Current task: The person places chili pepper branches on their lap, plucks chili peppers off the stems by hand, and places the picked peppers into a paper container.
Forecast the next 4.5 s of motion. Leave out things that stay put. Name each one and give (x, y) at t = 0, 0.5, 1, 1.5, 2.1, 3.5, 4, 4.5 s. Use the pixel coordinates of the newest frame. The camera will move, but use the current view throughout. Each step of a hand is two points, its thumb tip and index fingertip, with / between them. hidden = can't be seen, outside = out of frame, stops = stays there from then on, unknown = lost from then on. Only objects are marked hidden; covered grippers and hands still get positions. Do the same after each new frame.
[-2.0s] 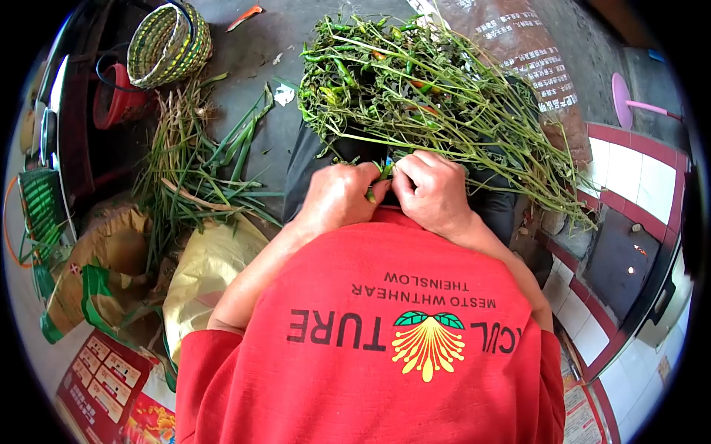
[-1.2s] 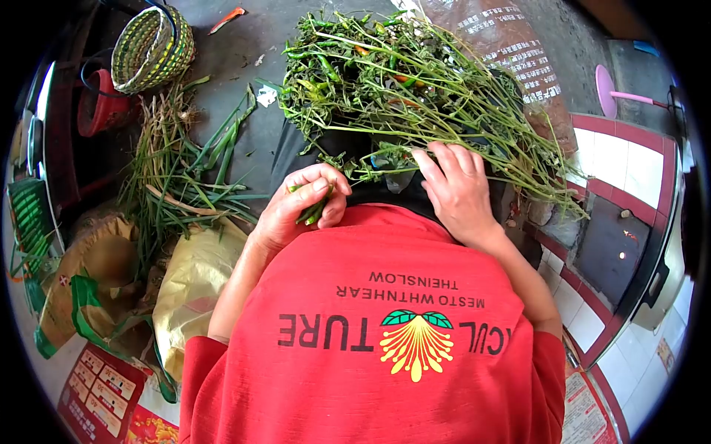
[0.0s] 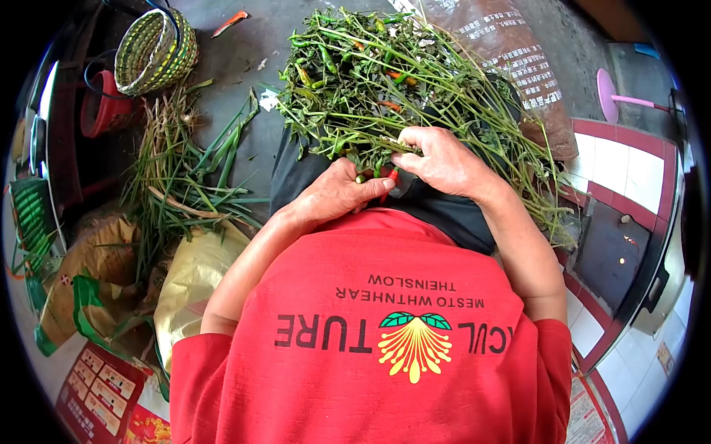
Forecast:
bundle of chili pepper branches: (409, 94) (409, 94) (409, 92) (405, 93) (394, 84) (387, 95) stops
handful of green and red chili peppers: (362, 178) (360, 179) (363, 188) (362, 180) (316, 186) (317, 186) (312, 182) (305, 184)
left hand: (397, 180)/(383, 197) (389, 176)/(379, 191) (388, 184)/(372, 204) (377, 181)/(362, 192) (327, 172)/(335, 188) (332, 176)/(335, 191) (327, 178)/(327, 190) (319, 183)/(321, 190)
right hand: (401, 159)/(406, 153) (403, 169)/(404, 167) (390, 163)/(389, 156) (392, 168)/(392, 163) (385, 143)/(394, 160) (346, 174)/(345, 171) (341, 165)/(345, 165) (329, 176)/(339, 177)

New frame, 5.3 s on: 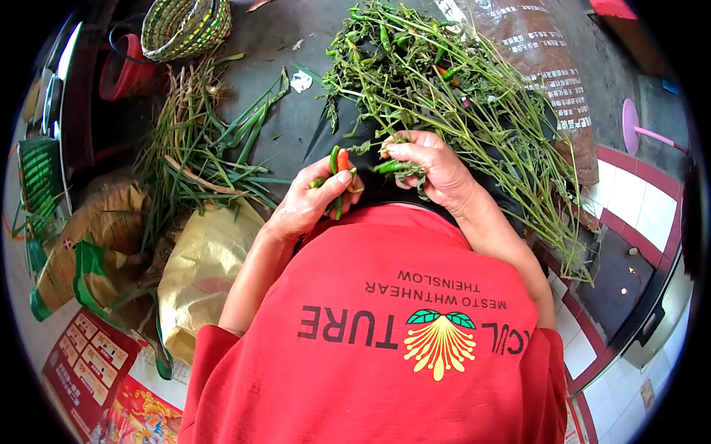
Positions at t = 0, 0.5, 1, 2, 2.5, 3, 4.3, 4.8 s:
bundle of chili pepper branches: (444, 98) (445, 99) (444, 99) (445, 94) (461, 122) (458, 146) (460, 132) (469, 135)
handful of green and red chili peppers: (338, 175) (352, 168) (353, 166) (333, 160) outside hidden hidden hidden
left hand: (351, 169)/(355, 183) (366, 166)/(368, 159) (369, 175)/(362, 160) (350, 169)/(351, 170) (522, 0)/(512, 0) (470, 37)/(468, 38) (473, 24)/(469, 25) (435, 79)/(424, 74)
right hand: (392, 147)/(386, 150) (382, 150)/(375, 155) (380, 158)/(380, 165) (379, 160)/(384, 160) (380, 157)/(385, 154) (396, 138)/(398, 139) (419, 116)/(419, 122) (426, 106)/(425, 113)

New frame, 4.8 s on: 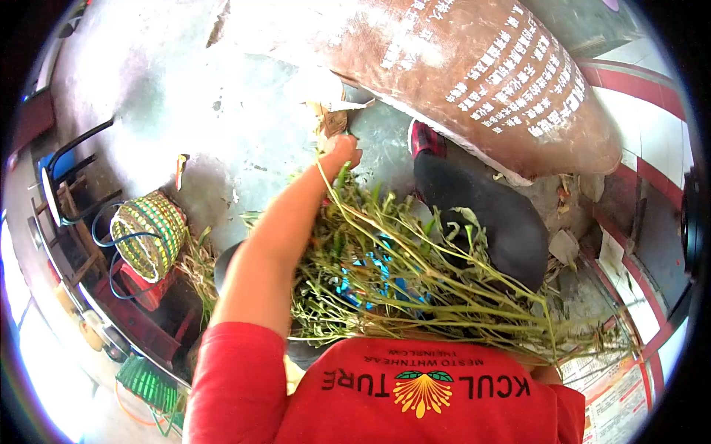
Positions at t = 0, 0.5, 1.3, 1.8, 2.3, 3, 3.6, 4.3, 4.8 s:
bundle of chili pepper branches: (405, 275) (414, 257) (413, 267) (418, 312) (390, 380) (395, 369) (406, 369) (424, 312) (261, 414)
left hand: (359, 151)/(347, 151) (362, 148)/(354, 149) (317, 102)/(302, 100) (257, 295)/(253, 270) (293, 372)/(283, 368) (295, 358)/(288, 358) (306, 358)/(304, 359) (400, 328)/(407, 324) (317, 358)/(305, 353)
right hand: (338, 306)/(347, 298) (334, 274)/(345, 270) (334, 318)/(345, 312) (344, 366)/(350, 355) (344, 408)/(342, 400) (309, 359)/(304, 361) (323, 371)/(323, 373) (400, 300)/(411, 286) outside

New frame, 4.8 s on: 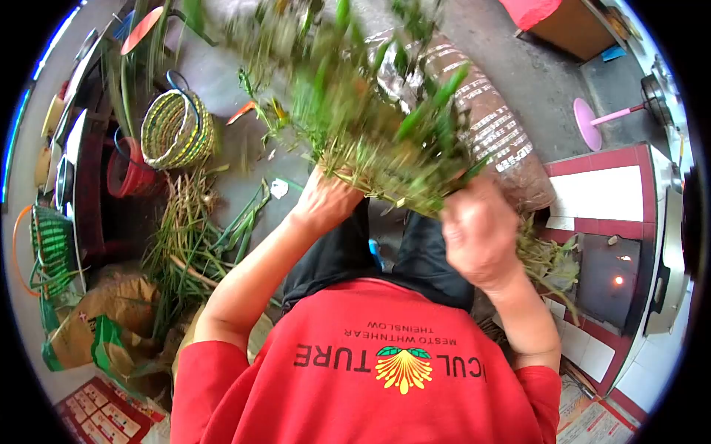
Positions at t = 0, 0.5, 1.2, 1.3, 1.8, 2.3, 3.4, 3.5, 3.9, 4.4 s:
bundle of chili pepper branches: (372, 122) (343, 220) (341, 216) (339, 216) (337, 215) (337, 212) (333, 213) (325, 215) stops
handful of green chili peppers: hidden hidden (311, 234) (308, 232) (314, 244) (302, 237) (293, 241) (296, 239) (305, 232) (304, 238)
left hand: (357, 194)/(360, 175) (230, 260)/(232, 254) (306, 242)/(302, 235) (302, 240)/(298, 232) (315, 245)/(312, 239) (295, 222)/(304, 224) (282, 226)/(301, 224) (286, 223)/(305, 223) (305, 221)/(315, 235) (299, 232)/(311, 232)
right hand: (449, 208)/(453, 200) (398, 272)/(399, 266) (329, 233)/(326, 224) (328, 234)/(325, 229) (324, 223)/(330, 224) (333, 207)/(333, 204) (322, 186)/(321, 180) (314, 197)/(314, 191) (323, 218)/(323, 215) (321, 195)/(321, 181)

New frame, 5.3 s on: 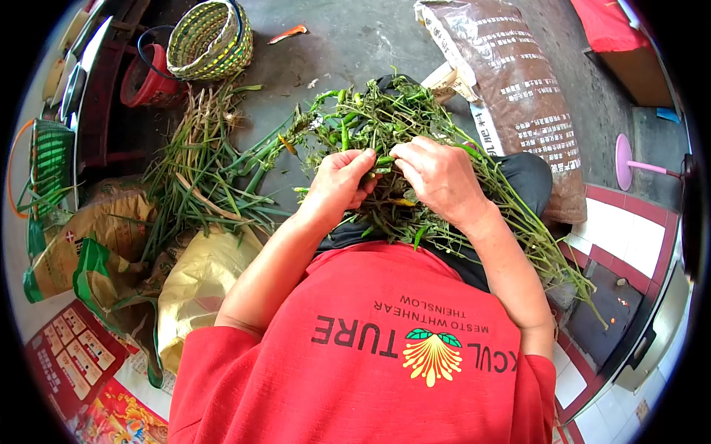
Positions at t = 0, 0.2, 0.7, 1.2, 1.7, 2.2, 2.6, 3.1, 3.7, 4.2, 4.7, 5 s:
bundle of chili pepper branches: (400, 164) (401, 165) (412, 166) (412, 166) (412, 166) (412, 166) (412, 166) (413, 163) (416, 168) (411, 161) (408, 156) (403, 156)
handful of green chili peppers: (369, 173) (366, 176) (320, 195) (391, 215) (448, 203) (447, 188) (411, 213) (412, 203) (405, 198) (409, 185) (403, 180) (405, 186)
yellow-green chili pepper: (434, 158) (434, 158) (434, 158) (434, 158) (434, 158) (434, 158) (438, 156) (459, 138) (440, 153) (435, 147) (431, 179) (464, 148)
left hand: (373, 149)/(376, 170) (374, 155)/(374, 179) (315, 167)/(327, 188) (391, 190)/(390, 212) (464, 183)/(463, 203) (461, 186)/(449, 201) (415, 195)/(427, 203) (429, 179)/(430, 189) (424, 186)/(428, 190) (428, 176)/(427, 183) (424, 178)/(426, 177) (426, 187)/(431, 192)
right hand: (403, 162)/(402, 155) (402, 157)/(407, 155) (481, 148)/(488, 143) (472, 187)/(482, 181) (476, 206)/(482, 199) (475, 191)/(479, 191) (456, 160)/(456, 156) (461, 159)/(462, 153) (481, 151)/(481, 150) (453, 160)/(459, 159) (452, 187)/(459, 186) (464, 158)/(467, 147)

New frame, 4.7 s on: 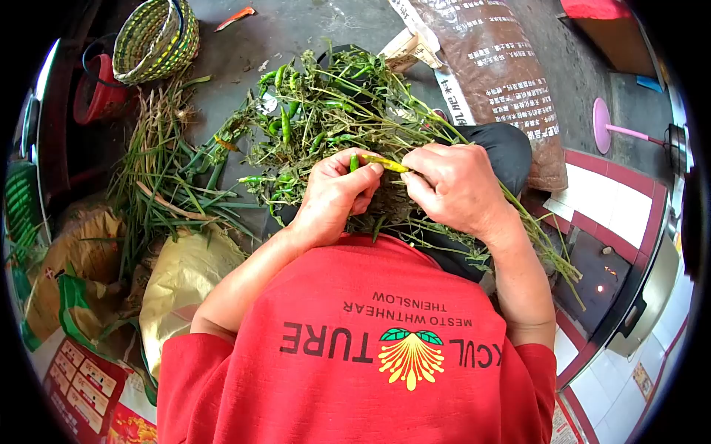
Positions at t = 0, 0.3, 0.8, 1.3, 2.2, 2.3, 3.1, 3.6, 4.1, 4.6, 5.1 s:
bundle of chili pepper branches: (361, 139) (355, 139) (356, 137) (348, 134) (341, 140) stops
handful of green chili peppers: (354, 170) (357, 178) (275, 132) (234, 179) (251, 216) (251, 217) (259, 197) (261, 214) (276, 217) (275, 218) (289, 216)
yellow-green chili pepper: (388, 164) (426, 124) (388, 127) stops
left hand: (378, 165)/(381, 164) (381, 177)/(388, 181) (292, 130)/(282, 127) (255, 170)/(260, 164) (246, 194)/(259, 192) (246, 194)/(258, 193) (269, 186)/(279, 181) (276, 204)/(286, 183) (287, 210)/(300, 192) (269, 201)/(282, 202) (286, 195)/(294, 200)
right hand: (412, 175)/(420, 173) (425, 139)/(428, 126) (330, 157)/(330, 148) (274, 177)/(281, 176) (298, 181)/(303, 184) (296, 179)/(300, 178) (300, 193)/(306, 189) (306, 180)/(309, 173) (312, 195)/(325, 205) (331, 229)/(342, 217) (345, 199)/(356, 204)

